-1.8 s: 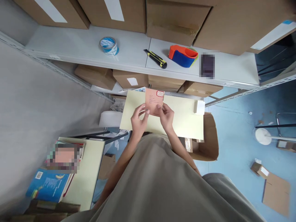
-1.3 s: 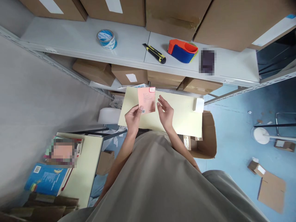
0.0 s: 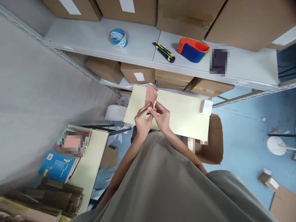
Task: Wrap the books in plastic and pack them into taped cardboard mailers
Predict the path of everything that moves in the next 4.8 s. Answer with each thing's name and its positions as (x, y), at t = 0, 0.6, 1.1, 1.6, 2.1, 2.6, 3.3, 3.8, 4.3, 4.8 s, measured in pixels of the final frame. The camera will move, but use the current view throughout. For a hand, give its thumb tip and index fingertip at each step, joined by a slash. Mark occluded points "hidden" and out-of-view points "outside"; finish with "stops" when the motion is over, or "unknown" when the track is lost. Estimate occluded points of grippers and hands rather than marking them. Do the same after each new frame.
small pink book: (151, 97) (153, 100) (155, 99) (154, 103) (153, 106) (152, 107) (157, 101) (150, 112) (140, 94) (140, 94)
left hand: (154, 111)/(153, 105) (148, 105)/(148, 103) (158, 109)/(156, 102) (146, 107)/(145, 103) (142, 110)/(141, 107) (144, 110)/(144, 109) (159, 114)/(162, 108) (144, 110)/(144, 111) unknown
right hand: (151, 107)/(151, 101) (161, 100)/(158, 98) (160, 101)/(156, 100) (163, 104)/(160, 101) (163, 108)/(162, 101) (162, 110)/(160, 108) (154, 108)/(152, 106) (150, 118)/(151, 113) (141, 102)/(143, 99) (134, 120)/(136, 119)

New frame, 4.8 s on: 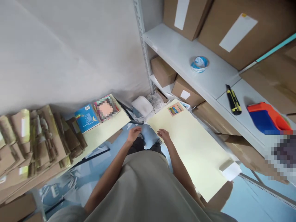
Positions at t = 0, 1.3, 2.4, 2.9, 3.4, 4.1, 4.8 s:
white foam wrapping sheet: hidden (149, 98) (152, 103) (153, 105) (143, 98) (119, 59) (203, 78)
left hand: (141, 131)/(142, 129) (143, 111)/(144, 110) unknown
right hand: (158, 130)/(160, 130) (152, 107)/(152, 107) (152, 105)/(151, 101) (154, 101)/(156, 100) (146, 94)/(149, 96) (123, 40)/(125, 48) (239, 92)/(227, 90)

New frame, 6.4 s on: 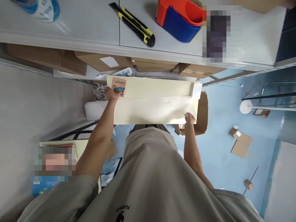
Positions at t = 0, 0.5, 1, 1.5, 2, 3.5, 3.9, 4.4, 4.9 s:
small pink book: (119, 87) (133, 89) (181, 105) (178, 107) (177, 108) (177, 108) (175, 106) (170, 107) (169, 107)
left hand: (121, 93)/(111, 90) (131, 92)/(129, 94) (180, 108)/(177, 110) (178, 111)/(175, 112) (173, 110)/(172, 109) (169, 112)/(170, 110) (178, 110)/(176, 109) (167, 109)/(167, 109) (165, 113)/(166, 109)
right hand: (187, 114)/(188, 113) (189, 116)/(191, 115) (189, 114)/(187, 114) (188, 114)/(187, 114) (188, 114)/(187, 114) (182, 111)/(183, 113) (176, 114)/(175, 114) (167, 119)/(167, 114) (174, 113)/(174, 111)

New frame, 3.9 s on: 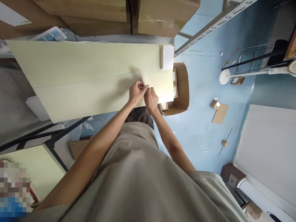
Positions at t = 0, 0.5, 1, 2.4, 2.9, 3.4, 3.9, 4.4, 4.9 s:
small pink book: (144, 82) (139, 85) (139, 86) (122, 91) stops
white foam wrapping sheet: (109, 94) (110, 95) (110, 94) (109, 93) (123, 89) stops
yellow and black utility knife: outside outside outside outside outside (101, 57) (127, 91) (117, 86) (115, 85)
left hand: (145, 86)/(143, 86) (134, 87)/(135, 88) (132, 94)/(133, 89) (104, 83)/(105, 81) (39, 44)/(27, 21) (113, 96)/(113, 93) (111, 95)/(114, 89) (104, 87)/(109, 80) (104, 88)/(110, 81)
right hand: (146, 92)/(145, 92) (135, 101)/(136, 94) (144, 92)/(144, 89) unknown

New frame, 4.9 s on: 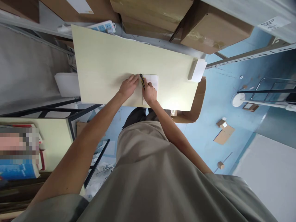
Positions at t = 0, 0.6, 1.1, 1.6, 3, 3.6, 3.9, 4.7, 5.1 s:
small pink book: (151, 88) (151, 88) (151, 88) (151, 88) (150, 89) (168, 89) (188, 84) (180, 78) (144, 61)
white foam wrapping sheet: (150, 88) (150, 88) (150, 88) (150, 88) (150, 89) (166, 88) (183, 83) (177, 78) (142, 59)
yellow and black utility knife: (143, 83) (144, 90) (144, 105) (157, 90) outside stops
left hand: (136, 84)/(142, 79) (139, 85)/(142, 79) (140, 85)/(142, 80) (140, 84)/(143, 75) (145, 100)/(145, 95) (163, 91)/(161, 89) (179, 85)/(169, 85) (178, 85)/(169, 80) (150, 77)/(143, 75)
right hand: (144, 86)/(144, 78) (146, 96)/(144, 87) (149, 110)/(144, 103) (158, 100)/(160, 85) (157, 94)/(157, 92) (177, 96)/(174, 94) (200, 96)/(192, 91) (192, 85)/(188, 80) (149, 86)/(146, 85)

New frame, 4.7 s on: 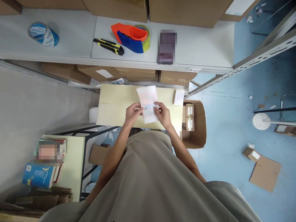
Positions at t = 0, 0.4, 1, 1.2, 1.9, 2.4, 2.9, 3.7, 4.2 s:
small pink book: (148, 104) (126, 97) (92, 101) (87, 100) (97, 105) (106, 106) (107, 101) (107, 97) (107, 97)
white foam wrapping sheet: (148, 104) (125, 96) (92, 101) (87, 100) (97, 105) (105, 106) (107, 101) (107, 97) (107, 97)
left hand: (145, 108)/(143, 106) (129, 105)/(125, 104) (80, 104)/(89, 101) (79, 105)/(82, 103) (86, 105)/(86, 98) (96, 107)/(100, 108) (98, 102)/(100, 102) (91, 113)/(95, 112) (65, 153)/(71, 147)
right hand: (155, 107)/(154, 104) (128, 110)/(127, 110) (95, 104)/(101, 106) (90, 103)/(98, 103) (93, 106)/(101, 108) (101, 106)/(108, 106) (110, 103)/(112, 99) (98, 106)/(103, 105) (72, 137)/(80, 133)

